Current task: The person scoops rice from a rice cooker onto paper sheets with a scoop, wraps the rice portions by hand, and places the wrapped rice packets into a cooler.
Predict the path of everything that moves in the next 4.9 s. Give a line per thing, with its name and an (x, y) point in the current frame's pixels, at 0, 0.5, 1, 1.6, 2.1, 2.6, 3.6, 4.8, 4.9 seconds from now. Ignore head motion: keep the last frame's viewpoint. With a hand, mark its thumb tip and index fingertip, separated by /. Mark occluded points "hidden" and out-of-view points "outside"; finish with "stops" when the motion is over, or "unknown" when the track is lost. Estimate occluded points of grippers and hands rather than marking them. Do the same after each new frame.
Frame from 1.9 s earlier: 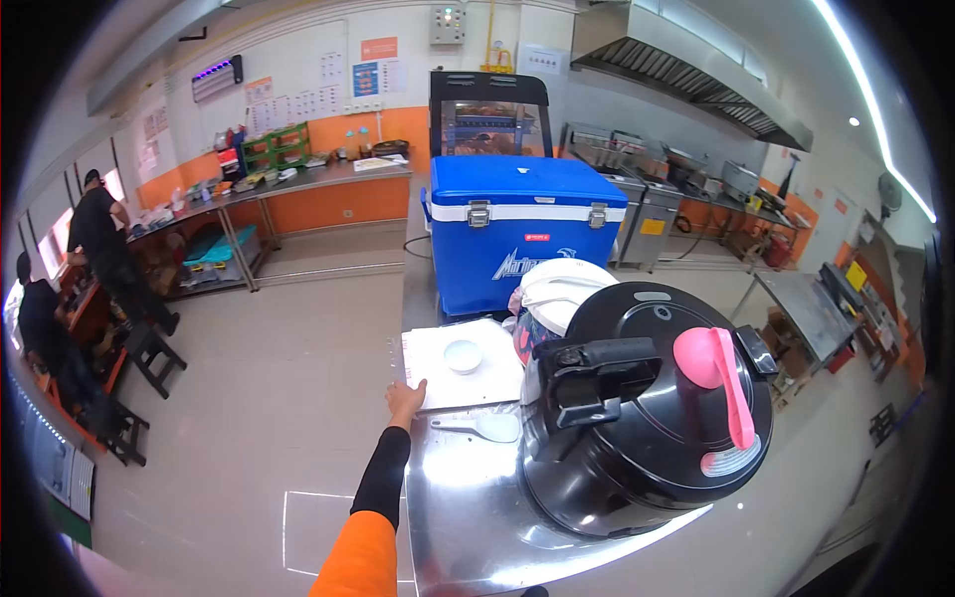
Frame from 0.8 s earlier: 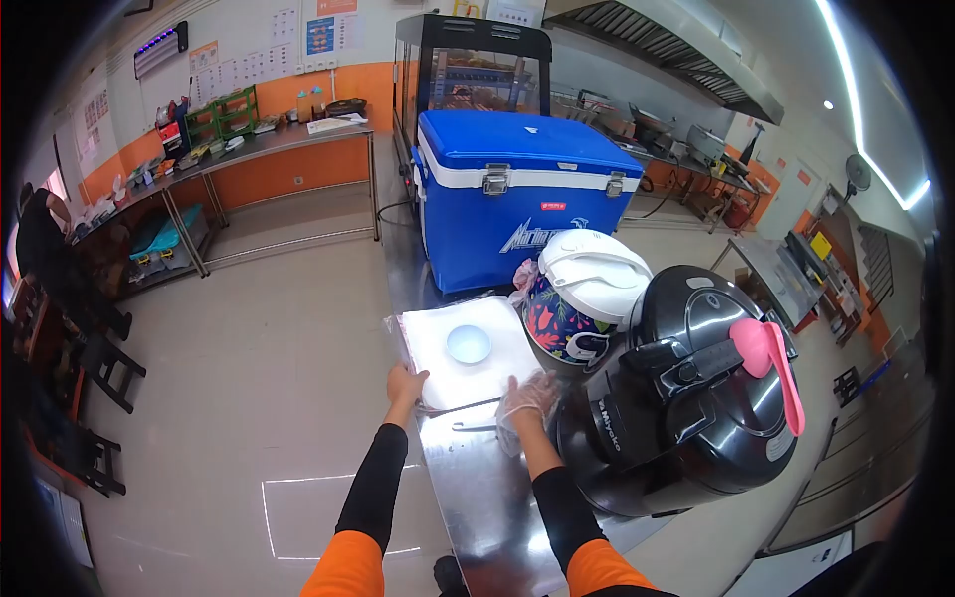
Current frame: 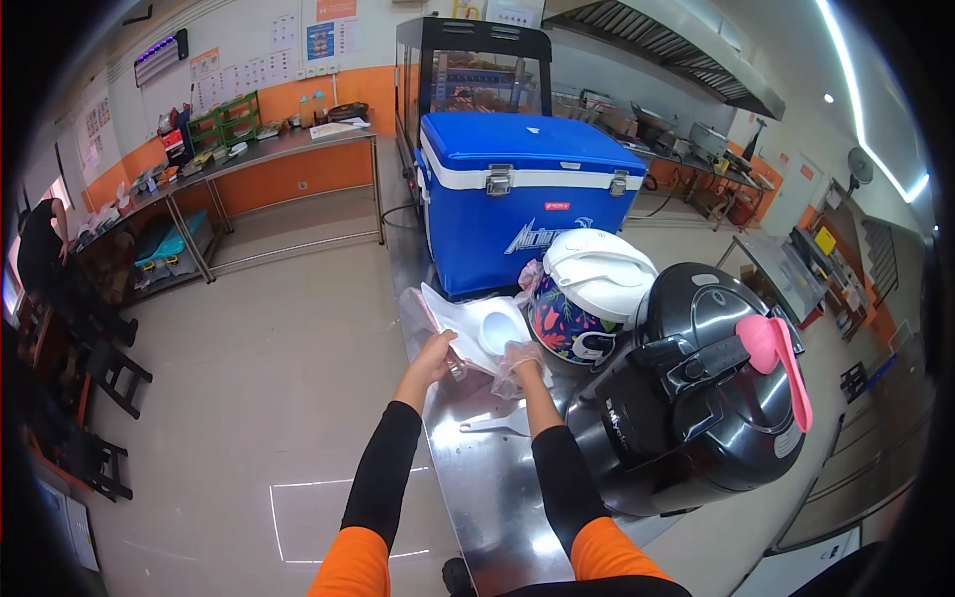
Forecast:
stack of white paper sheets: (470, 334) (437, 343) (497, 523) (521, 531) (521, 537) (524, 535) (527, 528) stops
small pale blue bowl: (501, 331) (543, 380) (534, 433) (503, 372) stops
pink rice scoop: (766, 349) (766, 349) (766, 349) (766, 349) (766, 349) (766, 349) (778, 278) (668, 344) (666, 343)
black rice cooker lid: (718, 373) (718, 373) (718, 373) (718, 373) (718, 373) (718, 373) (718, 373) (735, 378) (738, 375)
left hand: (454, 332)/(460, 334) (432, 355)/(444, 350) (514, 572)/(512, 564) (578, 585)/(583, 583) (458, 516)/(458, 500) (466, 500)/(468, 481) (481, 533)/(445, 514) (659, 502)/(621, 461) (664, 500)/(626, 460)
right hand: (499, 360)/(509, 356) (556, 399)/(556, 391) (552, 443)/(553, 443) (521, 378)/(541, 376) (489, 472)/(480, 466) (491, 483)/(489, 477) (788, 324)/(788, 318) (718, 361)/(717, 343) (720, 358)/(720, 344)

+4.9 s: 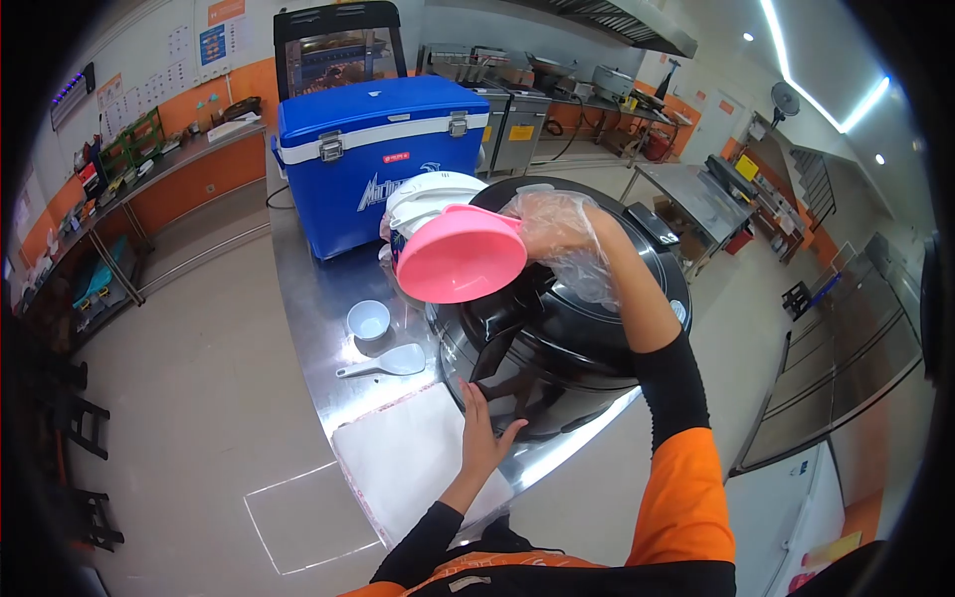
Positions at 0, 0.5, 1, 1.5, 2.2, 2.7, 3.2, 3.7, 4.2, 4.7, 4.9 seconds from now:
pink rice scoop: (463, 255) (461, 230) (762, 37) (784, 106) (818, 181) (574, 262) (554, 318) (556, 317) (562, 329) (557, 326) (567, 334)
black rice cooker lid: (575, 281) (588, 285) (704, 153) (700, 157) (710, 171) stops
left hand: (527, 423)/(469, 382) (479, 442)/(438, 420) (398, 514)/(369, 524) (408, 506)/(381, 516) (439, 437)/(386, 438) (547, 367)/(440, 303) unknown
right hand: (492, 254)/(513, 244) (529, 247)/(541, 238) (770, 100)/(743, 88) (748, 164)/(743, 169) (761, 199)/(757, 193) (576, 270)/(575, 265) (543, 332)/(539, 327) (566, 326)/(556, 323) (596, 336)/(574, 328) (597, 327)/(583, 314) (600, 344)/(591, 320)

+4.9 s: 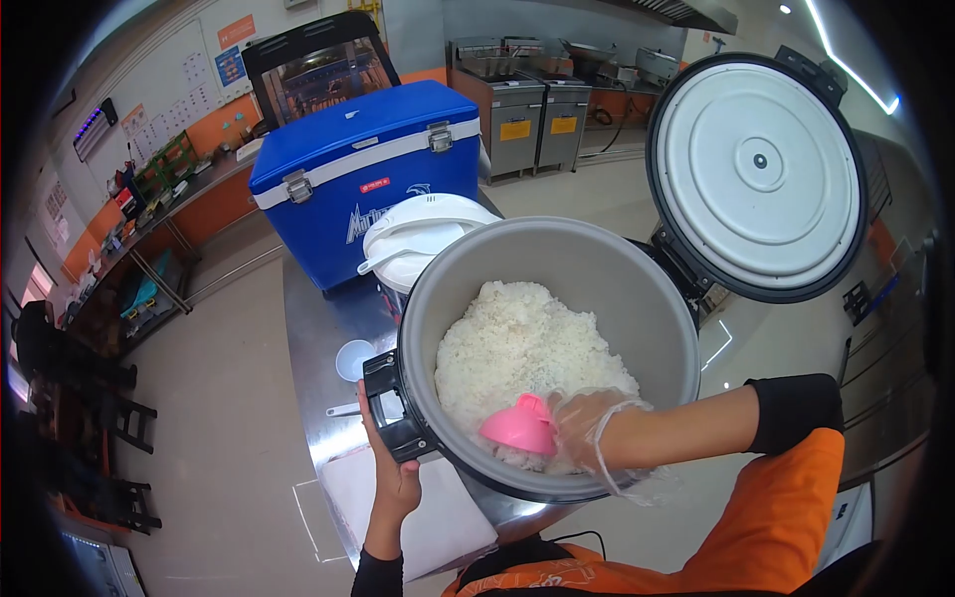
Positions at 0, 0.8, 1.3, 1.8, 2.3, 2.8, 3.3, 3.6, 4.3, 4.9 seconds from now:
pink rice scoop: (521, 427) (513, 437) (508, 423) (515, 360) (508, 419) (413, 506) (396, 510) (406, 504) (496, 458) (544, 414)
right hand: (549, 455)/(553, 414) (552, 456)/(542, 422) (534, 433)/(531, 422) (540, 391)/(528, 412) (539, 504)/(513, 499) (429, 522)/(428, 498) (396, 527)/(400, 493) (408, 524)/(403, 497) (487, 512)/(512, 466) (400, 587)/(399, 563)

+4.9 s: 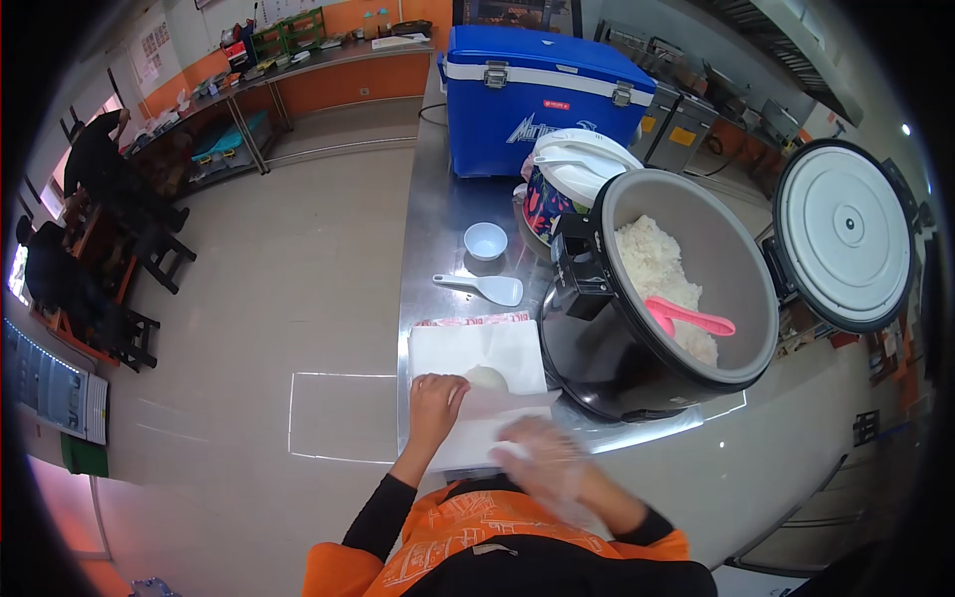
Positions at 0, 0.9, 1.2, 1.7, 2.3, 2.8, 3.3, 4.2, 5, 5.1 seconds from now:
left hand: (466, 389)/(464, 388) (431, 399)/(412, 385) (440, 361)/(433, 341) (478, 354)/(477, 332) (480, 381)/(483, 379) (474, 400)/(478, 390) (467, 405)/(466, 388) (442, 409)/(443, 390) (445, 400)/(440, 395) (445, 400)/(440, 395)
right hand: (500, 450)/(503, 426) (475, 421)/(463, 390) (475, 417)/(469, 386) (476, 405)/(472, 380) (475, 405)/(501, 380) (507, 401)/(513, 397) (488, 391)/(487, 376) (510, 418)/(500, 398) (499, 385)/(496, 382) (500, 382)/(497, 380)

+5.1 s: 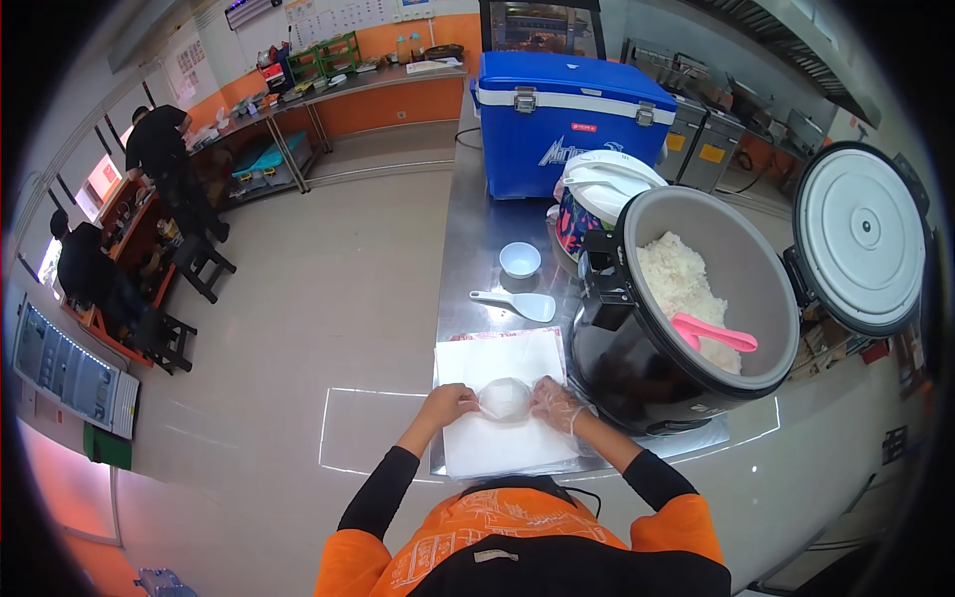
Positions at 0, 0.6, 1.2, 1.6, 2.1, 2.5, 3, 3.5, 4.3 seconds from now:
pink rice scoop: (698, 331) (698, 331) (698, 331) (698, 331) (698, 331) (698, 331) (684, 327) (689, 311) (666, 309)
paper-wrapped rice portion: (506, 398) (504, 400) (505, 389) (510, 396) (506, 410) (500, 401) (467, 243) (504, 229) (504, 229)
left hand: (477, 408)/(473, 403) (481, 406)/(480, 390) (481, 390)/(502, 381) (478, 394)/(491, 385) (485, 406)/(496, 402) (492, 401)/(491, 391) (468, 239)/(463, 246) (493, 213)/(470, 202) (598, 319)/(577, 281)
right hand: (532, 395)/(529, 393) (526, 398)/(522, 384) (541, 397)/(530, 374) (538, 378)/(524, 373) (510, 402)/(519, 390) (502, 404)/(515, 380) (708, 309)/(708, 294) (708, 294)/(709, 285) (690, 303)/(688, 300)

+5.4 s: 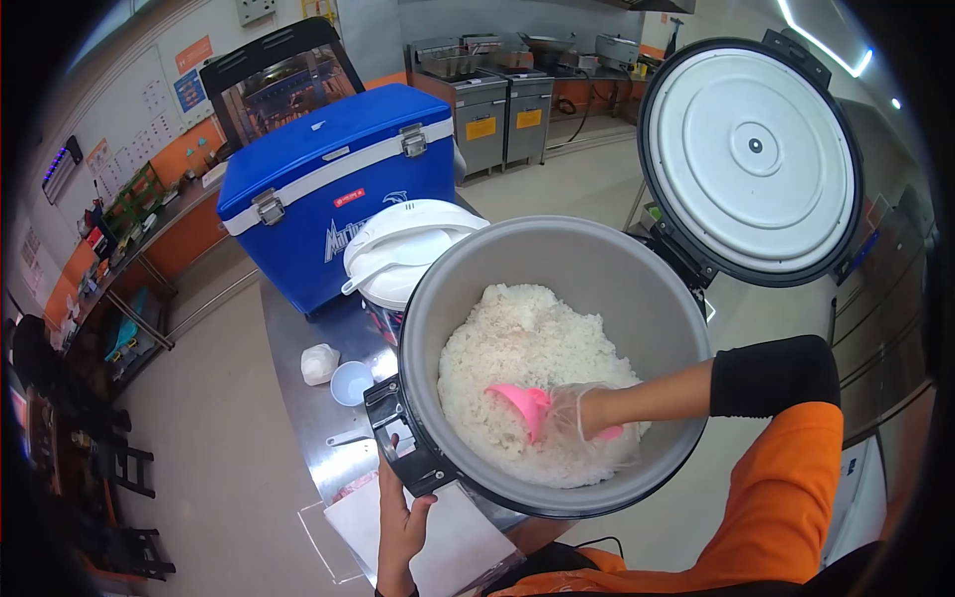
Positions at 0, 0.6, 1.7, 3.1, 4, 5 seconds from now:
pink rice scoop: hidden (516, 447) (549, 367) (426, 556) (417, 531) (536, 534)
round mound of rice: hidden hidden (527, 367) (409, 570) hidden (404, 556)
left hand: (429, 492)/(398, 445) (431, 492)/(401, 445) (426, 518)/(390, 483) (440, 590)/(380, 571) outside/(440, 588) (421, 591)/(418, 587)

